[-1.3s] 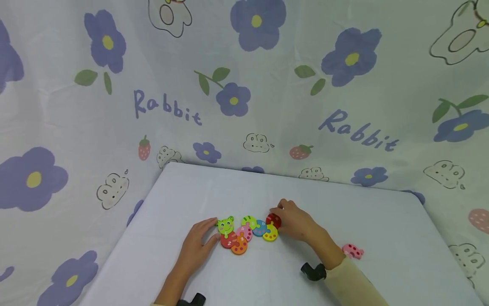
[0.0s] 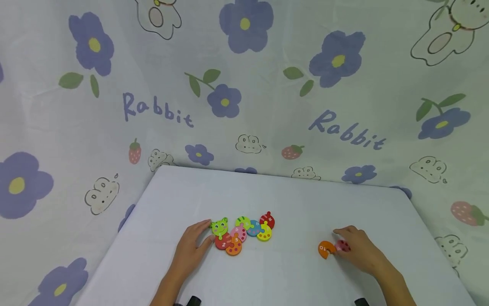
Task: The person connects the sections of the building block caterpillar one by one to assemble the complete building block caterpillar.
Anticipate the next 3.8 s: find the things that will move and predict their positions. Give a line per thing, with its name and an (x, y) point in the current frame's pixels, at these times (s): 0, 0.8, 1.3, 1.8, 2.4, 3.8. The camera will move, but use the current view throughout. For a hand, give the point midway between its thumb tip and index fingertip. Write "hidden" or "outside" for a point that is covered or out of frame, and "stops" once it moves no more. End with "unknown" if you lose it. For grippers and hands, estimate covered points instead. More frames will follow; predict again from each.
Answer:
partly assembled colorful block caterpillar: (242, 232) (242, 232) (242, 232) (242, 232) (242, 232) (253, 231)
pink dotted caterpillar segment: (343, 246) (342, 244) (314, 221) (278, 209) (271, 212) (288, 228)
right hand: (332, 245) (335, 247) (308, 224) (271, 214) (265, 214) (281, 227)

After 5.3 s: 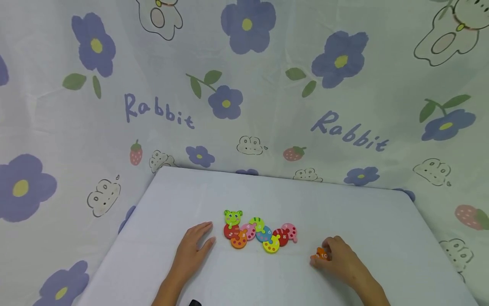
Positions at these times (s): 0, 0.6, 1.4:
orange caterpillar tail piece: (324, 253) (303, 245) (298, 239)
right hand: (313, 258) (296, 252) (291, 247)

